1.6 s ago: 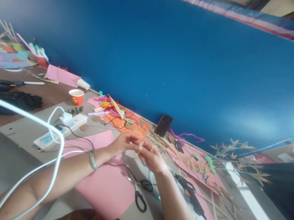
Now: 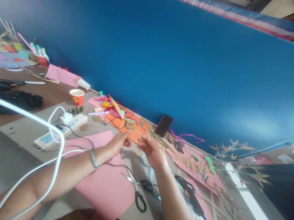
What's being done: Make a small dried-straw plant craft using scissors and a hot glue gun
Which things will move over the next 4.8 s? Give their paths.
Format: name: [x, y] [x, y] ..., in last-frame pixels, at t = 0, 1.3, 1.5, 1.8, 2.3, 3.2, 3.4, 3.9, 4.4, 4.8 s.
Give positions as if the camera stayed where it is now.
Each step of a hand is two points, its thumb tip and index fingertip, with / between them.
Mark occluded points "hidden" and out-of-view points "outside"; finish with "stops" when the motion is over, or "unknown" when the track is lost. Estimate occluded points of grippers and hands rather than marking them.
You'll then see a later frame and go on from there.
small dried straw sprig: [135, 134] [136, 143] [136, 142] [130, 131] [134, 135] [130, 131] [129, 130] [125, 130] [125, 137] [125, 136]
left hand: [132, 131]/[130, 141] [138, 143]/[136, 145] [136, 141]/[135, 144] [130, 132]/[130, 135] [134, 135]/[132, 135] [129, 132]/[126, 135] [128, 130]/[127, 132] [121, 133]/[123, 136] [122, 138]/[122, 143] [122, 140]/[122, 142]
right hand: [148, 138]/[143, 137] [148, 144]/[138, 133] [151, 144]/[139, 131] [160, 140]/[143, 127] [154, 142]/[144, 128] [146, 137]/[143, 139] [151, 134]/[144, 135] [150, 135]/[146, 133] [139, 153]/[137, 149] [140, 152]/[137, 145]

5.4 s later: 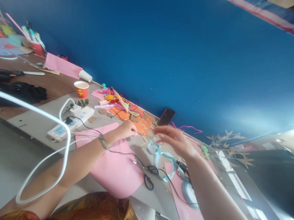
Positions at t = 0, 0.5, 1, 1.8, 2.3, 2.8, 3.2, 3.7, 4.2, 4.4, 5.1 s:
small dried straw sprig: [137, 133] [133, 128] [134, 123] [130, 121] [132, 126] [132, 126] [132, 125] stops
left hand: [136, 134]/[135, 137] [127, 132]/[131, 133] [130, 126]/[135, 123] [126, 125]/[130, 125] [127, 130]/[129, 133] [128, 130]/[129, 133] [128, 128]/[131, 130] stops
right hand: [158, 134]/[154, 130] [150, 157]/[144, 146] [137, 146]/[127, 135] [137, 144]/[128, 135] [138, 147]/[134, 142] [133, 142]/[129, 143] [137, 135]/[132, 135] [135, 137]/[132, 140] [134, 141]/[133, 144] [134, 138]/[131, 139] [131, 141]/[128, 144]

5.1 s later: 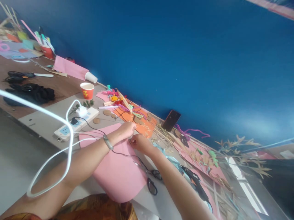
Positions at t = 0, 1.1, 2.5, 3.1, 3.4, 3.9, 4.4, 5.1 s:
small dried straw sprig: [136, 125] [140, 124] [133, 123] [133, 122] stops
left hand: [132, 129]/[134, 132] [140, 122]/[139, 128] [132, 127]/[132, 123] [129, 126]/[130, 123] stops
right hand: [135, 144]/[132, 146] [140, 137]/[139, 139] [134, 133]/[132, 133] [135, 131]/[135, 132] [135, 131]/[134, 132] [140, 136]/[139, 139] [140, 133]/[138, 136] [137, 139]/[134, 138]

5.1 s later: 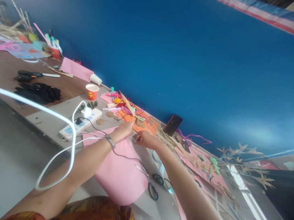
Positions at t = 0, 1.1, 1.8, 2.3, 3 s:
right hand: [139, 142]/[136, 140] [145, 142]/[146, 145] [141, 143]/[141, 147] [139, 137]/[138, 140] [143, 148]/[142, 152]

